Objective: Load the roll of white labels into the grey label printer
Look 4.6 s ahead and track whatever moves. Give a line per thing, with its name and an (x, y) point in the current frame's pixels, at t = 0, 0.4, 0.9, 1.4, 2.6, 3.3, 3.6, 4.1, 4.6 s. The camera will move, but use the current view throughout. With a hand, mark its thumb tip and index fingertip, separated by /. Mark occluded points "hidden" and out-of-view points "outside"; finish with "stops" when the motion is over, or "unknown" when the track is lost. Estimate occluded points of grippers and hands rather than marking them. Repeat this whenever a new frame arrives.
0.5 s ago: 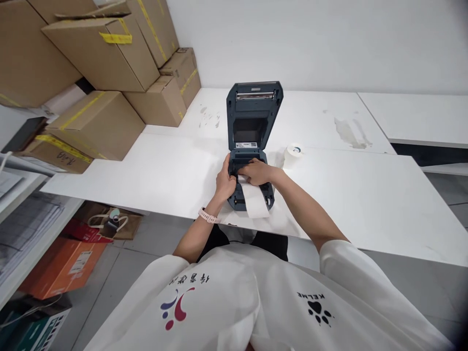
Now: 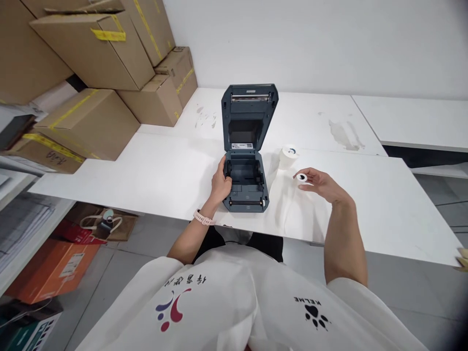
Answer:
grey label printer: (246, 161) (245, 161) (247, 161) (247, 161) (246, 160) (246, 176) stops
full roll of white labels: (289, 158) (289, 158) (277, 153) (240, 172) (242, 173) hidden hidden hidden hidden
left hand: (231, 177)/(225, 155) (229, 179)/(222, 156) (230, 179)/(224, 155) (229, 180)/(220, 156) (237, 181)/(222, 166) (211, 190)/(209, 178) (230, 190)/(219, 179) (236, 192)/(228, 178) (239, 216)/(236, 232)
right hand: (296, 187)/(295, 178) (301, 170)/(307, 154) (271, 162)/(270, 151) (243, 181)/(239, 168) (242, 213)/(234, 201) (269, 175)/(257, 163) (260, 190)/(268, 171) (258, 194)/(260, 178) (259, 194)/(260, 179)

